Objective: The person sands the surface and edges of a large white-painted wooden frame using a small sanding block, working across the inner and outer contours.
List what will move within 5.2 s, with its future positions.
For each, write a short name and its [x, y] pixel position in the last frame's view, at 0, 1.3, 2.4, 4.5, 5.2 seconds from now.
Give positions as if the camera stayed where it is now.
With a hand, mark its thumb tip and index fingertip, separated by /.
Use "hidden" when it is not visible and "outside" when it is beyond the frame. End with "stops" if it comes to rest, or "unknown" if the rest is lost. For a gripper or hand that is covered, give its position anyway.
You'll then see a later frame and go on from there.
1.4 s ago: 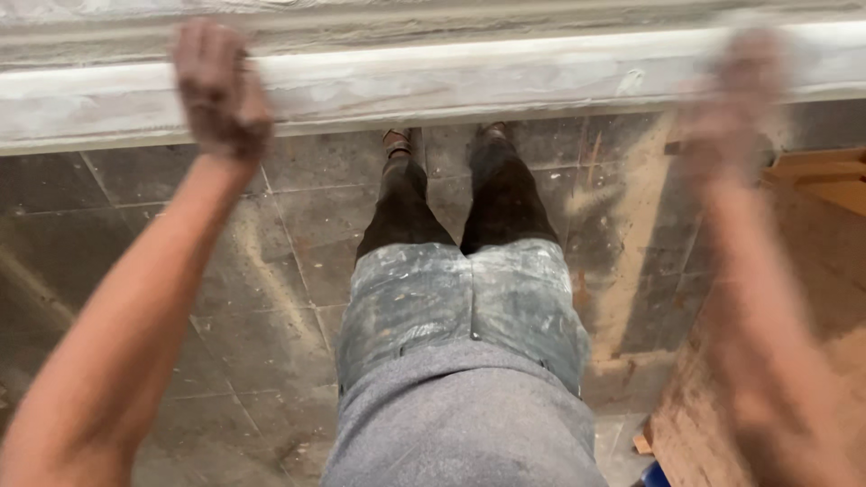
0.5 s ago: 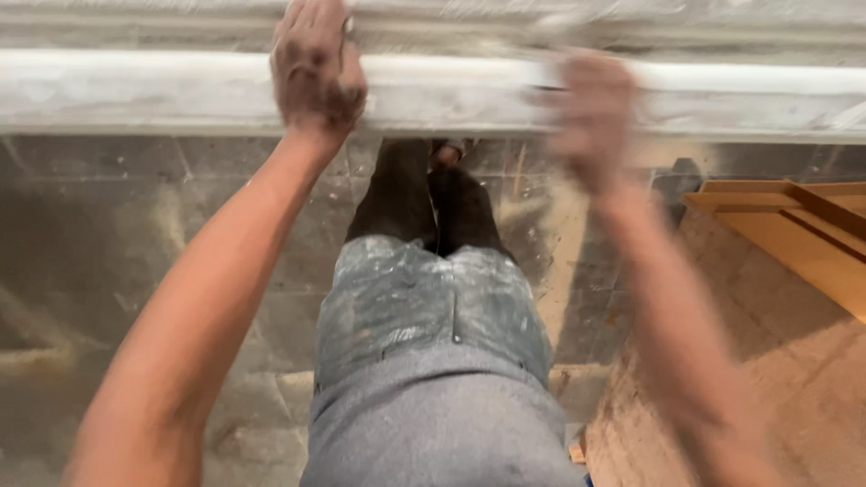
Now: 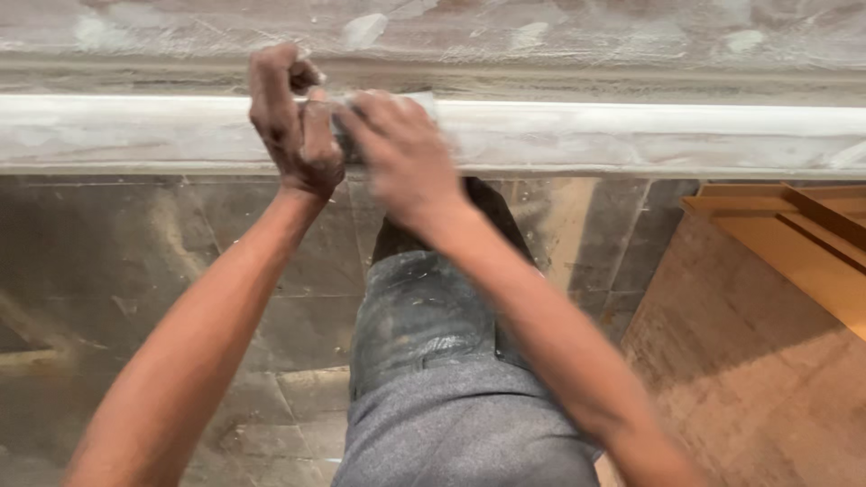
small grey sanding block: [386, 122] outside [555, 108] outside outside
left hand: [314, 99]/[305, 70] [475, 101]/[472, 107] [498, 104]/[503, 101] unknown
right hand: [413, 142]/[383, 105] [809, 141]/[850, 90] [535, 163]/[556, 113] outside outside

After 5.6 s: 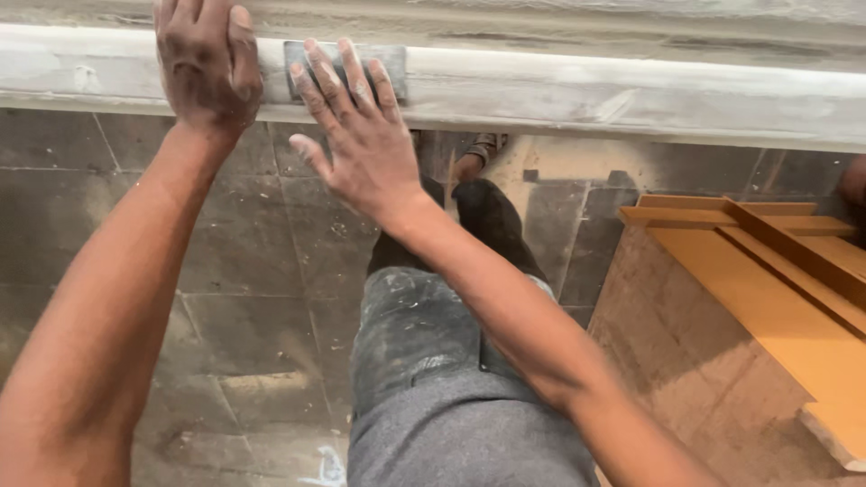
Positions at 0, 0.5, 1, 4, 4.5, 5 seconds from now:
small grey sanding block: [345, 73] [708, 80] outside [709, 71] [861, 89] outside
left hand: [232, 27]/[234, 27] [467, 49]/[453, 47] [482, 57]/[477, 41] [750, 131]/[751, 66] outside outside
right hand: [332, 147]/[344, 85] [621, 122]/[676, 68] outside/[865, 89] outside outside outside

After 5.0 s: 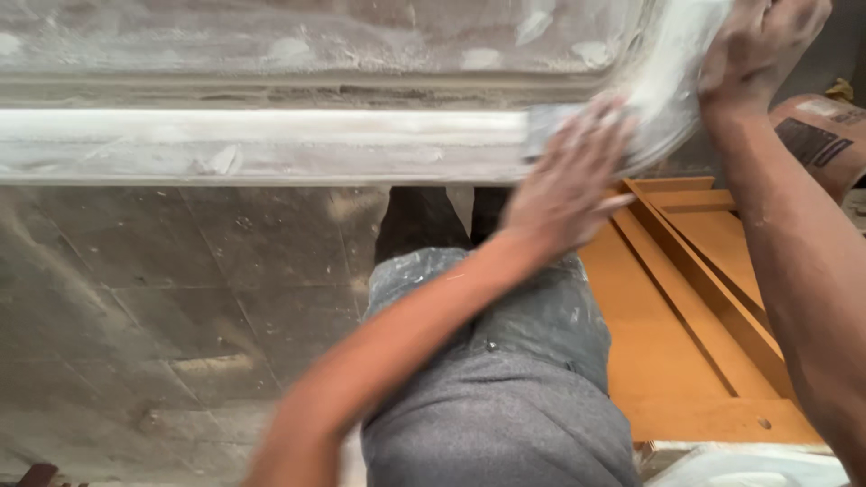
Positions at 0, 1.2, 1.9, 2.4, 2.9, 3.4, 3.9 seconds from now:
small grey sanding block: [576, 133] [592, 127] [543, 131] [608, 123] [575, 132] [621, 93] [659, 77]
left hand: [627, 196]/[612, 107] [595, 151]/[628, 106] [569, 149]/[576, 122] [634, 130]/[653, 63] [610, 125]/[645, 96] [621, 125]/[639, 89] [634, 100]/[668, 24]
right hand: [754, 0]/outside [746, 9]/outside outside [738, 2]/outside [734, 1]/outside [704, 34]/[725, 28] [725, 4]/[737, 1]

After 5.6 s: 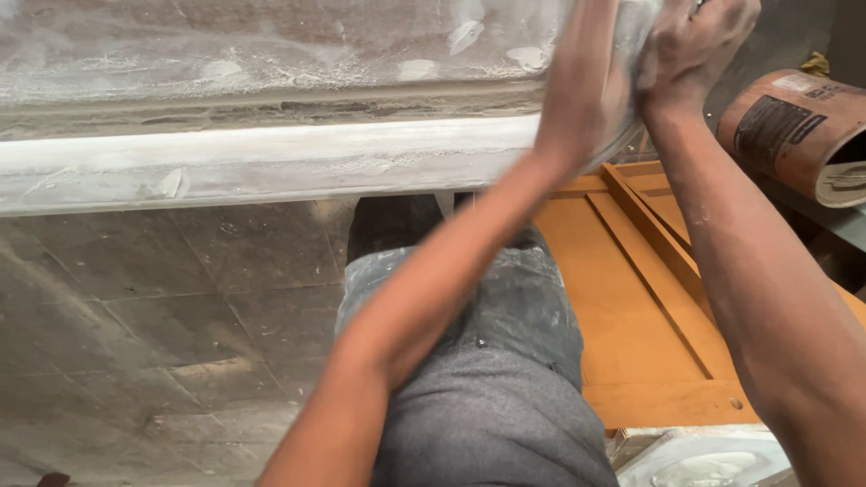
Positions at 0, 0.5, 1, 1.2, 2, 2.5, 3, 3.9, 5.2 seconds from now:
small grey sanding block: [616, 61] [635, 11] outside [625, 43] [623, 4] [622, 14] outside outside outside
left hand: [617, 77]/outside [598, 27]/outside outside [594, 83]/[621, 7] [589, 104]/[595, 10] [487, 118]/[475, 90] [480, 112]/[460, 88] [475, 113]/[457, 91] [467, 118]/[461, 87]
right hand: [692, 1]/outside outside outside outside [615, 2]/outside [645, 2]/[585, 23] [637, 23]/[583, 41] outside/[587, 16] [673, 53]/[586, 47]

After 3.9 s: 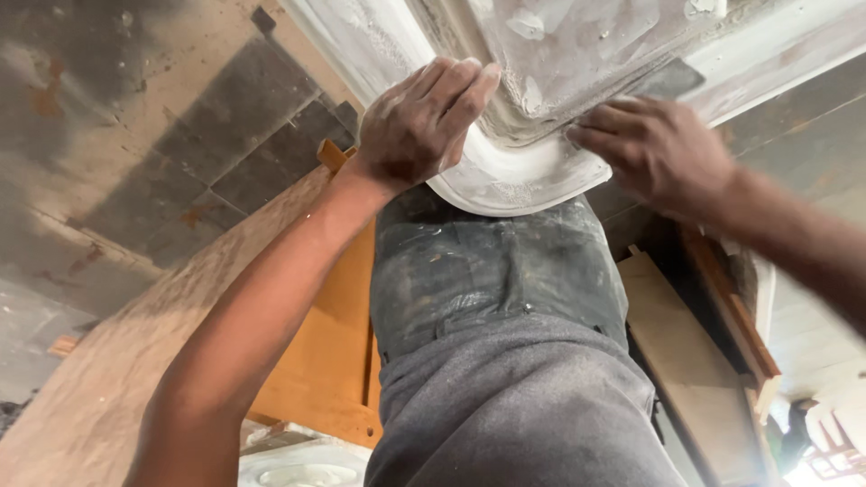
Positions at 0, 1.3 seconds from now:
small grey sanding block: [643, 100] [623, 119]
right hand: [598, 143]/[566, 130] [581, 204]/[552, 147]

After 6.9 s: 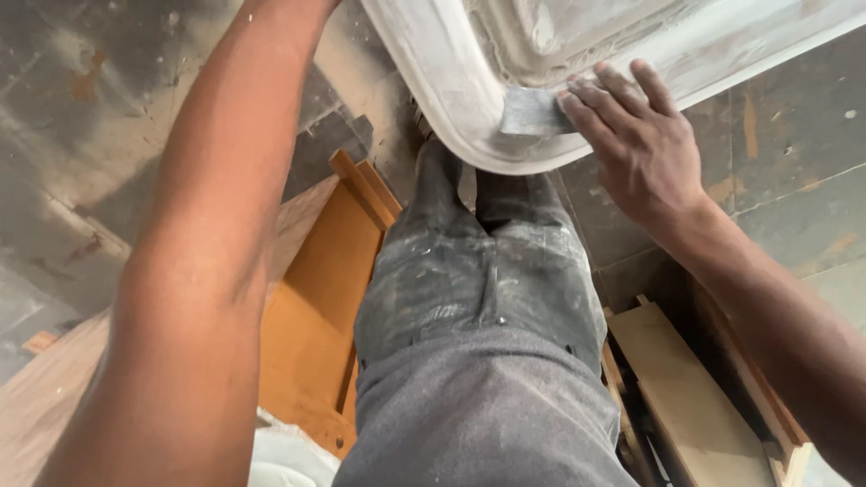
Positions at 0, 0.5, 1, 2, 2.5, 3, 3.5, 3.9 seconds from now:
small grey sanding block: [558, 111] [439, 18] [438, 18] [530, 124] [545, 126] [557, 108] hidden hidden
right hand: [597, 130]/[553, 95] [438, 58]/outside [447, 66]/outside [555, 150]/[531, 108] [556, 149]/[542, 108] [587, 128]/[565, 97] [599, 108]/[589, 95] [835, 51]/[864, 1]

